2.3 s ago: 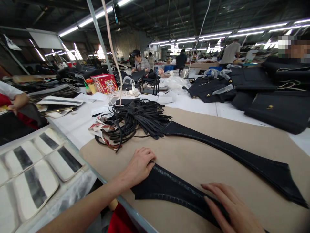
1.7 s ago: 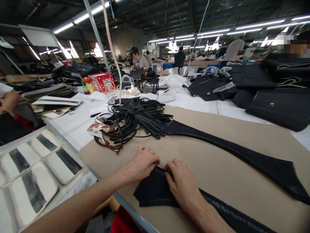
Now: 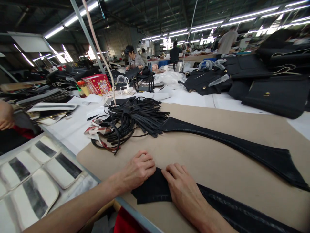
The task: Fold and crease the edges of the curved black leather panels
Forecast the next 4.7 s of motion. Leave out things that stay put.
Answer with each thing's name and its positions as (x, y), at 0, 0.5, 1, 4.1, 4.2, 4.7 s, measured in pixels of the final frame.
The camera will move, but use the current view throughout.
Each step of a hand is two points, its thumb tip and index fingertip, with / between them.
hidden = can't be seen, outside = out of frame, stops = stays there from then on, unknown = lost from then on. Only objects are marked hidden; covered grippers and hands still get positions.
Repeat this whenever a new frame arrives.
curved black leather panel: (206, 197) (204, 196) (228, 207) (206, 201) (212, 207) (221, 210)
left hand: (154, 171)/(156, 171) (148, 170)/(158, 170) (152, 178)/(166, 175) (200, 206)/(207, 199) (197, 201)/(209, 195) (200, 202)/(219, 199)
right hand: (170, 179)/(162, 176) (170, 180)/(162, 175) (186, 183)/(180, 186) (235, 212)/(212, 200) (239, 215)/(217, 203) (237, 216)/(220, 203)

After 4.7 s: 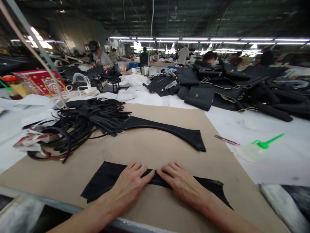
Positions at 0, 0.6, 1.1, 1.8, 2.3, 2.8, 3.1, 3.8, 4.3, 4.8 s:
curved black leather panel: (156, 178) (165, 178) (166, 178) (169, 179) (172, 180) (170, 180) stops
left hand: (143, 178)/(155, 171) (146, 178)/(161, 173) (160, 178)/(171, 174) (168, 180)/(177, 174) (177, 179)/(182, 176) (179, 182)/(188, 177) (181, 181)/(194, 175) (187, 180)/(199, 176) (189, 181)/(201, 177) (188, 182)/(202, 178)
right hand: (165, 179)/(156, 174) (182, 179)/(175, 176) (182, 181)/(176, 176) (197, 178)/(191, 176) (200, 184)/(191, 178) (208, 178)/(199, 171) (213, 180)/(205, 177) (228, 185)/(209, 173) (226, 193)/(208, 179) (239, 196)/(218, 178)

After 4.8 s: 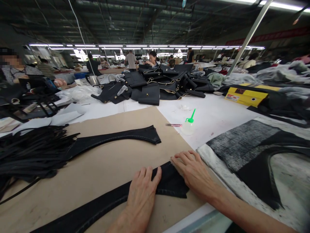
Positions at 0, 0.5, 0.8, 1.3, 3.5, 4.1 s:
curved black leather panel: (124, 193) (113, 196) (113, 197) (127, 191) (122, 135) (122, 135)
curved black leather panel: (277, 142) hidden hidden hidden (287, 149) (306, 152)
left hand: (148, 180)/(160, 168) (150, 182)/(159, 168) (130, 194)/(139, 186) (60, 232)/(67, 220) (213, 193)/(228, 189) (273, 213)/(285, 214)
right hand: (184, 168)/(169, 162) (173, 173)/(158, 166) (176, 173)/(164, 167) (167, 170)/(163, 166) (269, 181)/(276, 167) (277, 172)/(262, 164)

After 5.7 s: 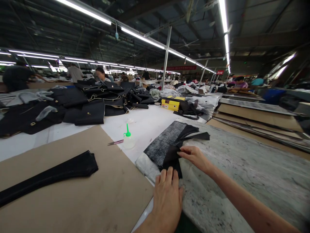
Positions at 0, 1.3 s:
curved black leather panel: (181, 139) (190, 162)
left hand: (179, 188)/(177, 173) (158, 170)/(162, 178)
right hand: (178, 153)/(186, 158) (191, 142)/(194, 140)

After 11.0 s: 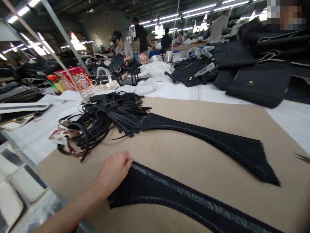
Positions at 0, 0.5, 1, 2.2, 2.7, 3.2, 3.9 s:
curved black leather panel: (186, 199) (193, 207) (197, 207) (182, 201) (183, 202) (182, 201) (184, 203)
left hand: (129, 159)/(127, 166) (127, 155)/(123, 157) (159, 191)/(176, 191) (157, 201)/(166, 190) (157, 200)/(165, 191) (153, 199)/(165, 189) (147, 180)/(152, 176)

